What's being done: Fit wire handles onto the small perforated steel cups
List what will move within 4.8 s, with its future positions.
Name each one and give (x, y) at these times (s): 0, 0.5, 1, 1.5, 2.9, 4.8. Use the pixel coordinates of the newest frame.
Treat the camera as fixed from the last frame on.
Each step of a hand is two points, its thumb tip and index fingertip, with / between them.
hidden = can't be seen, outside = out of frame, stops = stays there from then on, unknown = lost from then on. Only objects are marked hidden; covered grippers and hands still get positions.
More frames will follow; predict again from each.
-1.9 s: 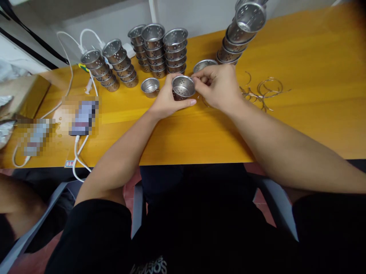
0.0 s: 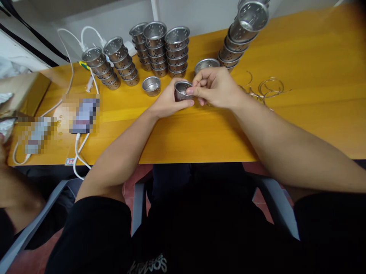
small perforated steel cup: (183, 91) (180, 87) (181, 86) (209, 57) stops
small perforated steel cup: (151, 86) (151, 86) (151, 86) (151, 86) (162, 84) (178, 91)
left hand: (188, 105)/(186, 86) (187, 96)/(180, 78) (193, 99)/(183, 75) (188, 91)/(182, 71) (167, 94)/(157, 72) (182, 101)/(179, 75)
right hand: (182, 97)/(194, 91) (183, 90)/(189, 89) (183, 101)/(181, 96) (212, 65)/(205, 61) (233, 100)/(229, 96) (233, 94)/(227, 96)

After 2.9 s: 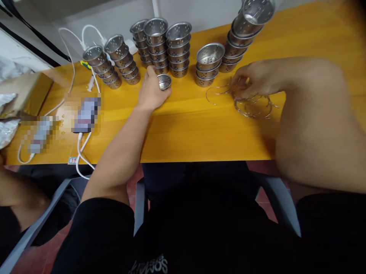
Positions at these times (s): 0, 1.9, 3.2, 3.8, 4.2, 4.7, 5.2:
small perforated steel cup: (163, 82) (180, 89) (189, 83) (181, 74) (185, 76) (188, 78) (188, 81)
curved wire handle: hidden (229, 92) (203, 84) (196, 78) (199, 81) (204, 75) (203, 76)
left hand: (169, 92)/(158, 70) (183, 100)/(180, 73) (189, 106)/(189, 75) (180, 82)/(185, 68) (189, 94)/(189, 71) (191, 98)/(189, 66) (192, 100)/(190, 70)
right hand: (236, 98)/(232, 93) (236, 91)/(230, 93) (188, 91)/(193, 85) (191, 82)/(194, 86) (190, 85)/(196, 86) (198, 74)/(196, 78) (193, 81)/(198, 83)

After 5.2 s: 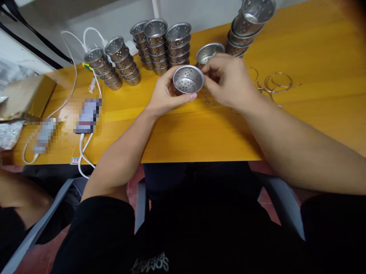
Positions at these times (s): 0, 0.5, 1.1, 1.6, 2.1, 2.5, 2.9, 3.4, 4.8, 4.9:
small perforated steel cup: (188, 81) (190, 84) (185, 81) (187, 81) (187, 82) (185, 86) (187, 87) (187, 86) (188, 66) (205, 37)
curved wire handle: (204, 75) (203, 74) (196, 68) (196, 68) (191, 74) (189, 82) (189, 88) (189, 87) (190, 75) (201, 51)
left hand: (192, 100)/(190, 70) (192, 102)/(192, 74) (188, 97)/(182, 68) (190, 101)/(185, 67) (197, 100)/(185, 69) (193, 93)/(192, 80) (195, 100)/(191, 77) (194, 100)/(191, 77) (191, 87)/(182, 59) (190, 87)/(181, 58)
right hand: (193, 81)/(198, 83) (196, 86)/(203, 80) (190, 72)/(201, 74) (188, 73)/(201, 74) (185, 78)/(191, 76) (196, 83)/(195, 79) (191, 92)/(201, 84) (188, 92)/(199, 86) (190, 89)/(191, 82) (204, 66)/(200, 62)

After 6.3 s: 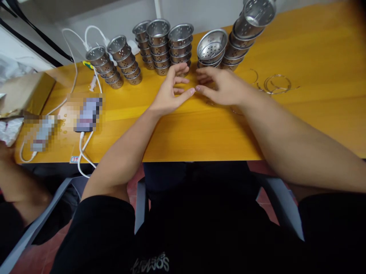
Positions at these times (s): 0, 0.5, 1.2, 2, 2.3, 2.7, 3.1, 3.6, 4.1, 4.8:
small perforated steel cup: (210, 61) (215, 47) (220, 41) stops
small perforated steel cup: (212, 48) (217, 33) (225, 27) stops
short stack of steel cups: (206, 71) (211, 58) (215, 53) stops
small perforated steel cup: (181, 35) (181, 35) (181, 35) (181, 35) (181, 35) (181, 35) (184, 45) (188, 56) (197, 56) (207, 55)
nested pair of steel cups: (181, 51) (181, 51) (181, 51) (181, 51) (181, 51) (181, 51) (180, 63) (182, 71) (191, 73) (200, 74)
nested pair of steel cups: (181, 62) (181, 62) (181, 62) (181, 62) (181, 62) (181, 62) (177, 78) (177, 84) (163, 76) (151, 76)
left hand: (191, 90)/(187, 63) (193, 92)/(191, 68) (191, 97)/(191, 73) (194, 95)/(192, 79) (191, 94)/(189, 79) (184, 91)/(183, 81) (185, 85)/(176, 60) (185, 87)/(181, 69) (171, 81)/(165, 58) (193, 93)/(193, 76)
right hand: (191, 92)/(190, 74) (189, 85)/(190, 61) (192, 81)/(199, 62) (188, 88)/(189, 84) (188, 79)/(190, 48) (185, 63)/(185, 38) (180, 69)/(191, 54) (180, 82)/(199, 63) unknown

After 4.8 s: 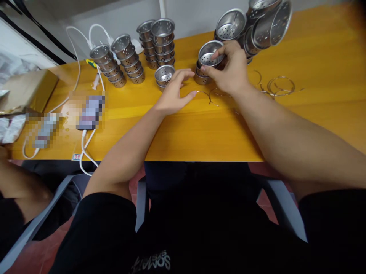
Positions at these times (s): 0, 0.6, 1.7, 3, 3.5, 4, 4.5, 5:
small perforated steel cup: (211, 56) (210, 58) (206, 71) (186, 81) (187, 82) (187, 83) (188, 81) (186, 80)
nested pair of steel cups: (204, 75) (204, 75) (197, 59) stops
curved wire handle: hidden hidden hidden hidden hidden hidden (224, 64) (201, 69)
left hand: (196, 93)/(196, 76) (195, 98)/(196, 89) (188, 94)/(186, 79) (186, 91)/(181, 64) (190, 93)/(185, 65) (190, 93)/(186, 66) (190, 93)/(186, 66) (193, 90)/(186, 64)
right hand: (199, 71)/(210, 60) (199, 71)/(209, 52) (194, 79)/(203, 65) (233, 93)/(231, 99) (234, 98)/(242, 90) unknown

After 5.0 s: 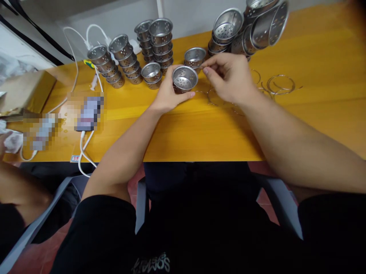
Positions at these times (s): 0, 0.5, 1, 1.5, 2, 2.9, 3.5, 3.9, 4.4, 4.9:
small perforated steel cup: (185, 80) (186, 81) (187, 82) (189, 84) (191, 85) (187, 83) (186, 82) (183, 79) (189, 81) hidden
curved wire handle: (200, 68) (197, 70) (195, 70) (195, 74) (195, 76) (189, 85) (188, 85) (185, 81) (188, 86) hidden
left hand: (192, 90)/(184, 64) (194, 90)/(187, 68) (194, 92)/(187, 70) (197, 101)/(190, 72) (198, 102)/(191, 73) (195, 93)/(191, 76) (192, 92)/(190, 74) (191, 88)/(185, 69) (194, 91)/(188, 65) (193, 93)/(188, 69)
right hand: (195, 68)/(196, 72) (191, 70)/(197, 75) (192, 74)/(198, 76) (188, 77)/(198, 79) (186, 78)/(197, 80) (188, 88)/(198, 83) (184, 88)/(193, 81) (188, 82)/(191, 84) (184, 97)/(184, 78) unknown

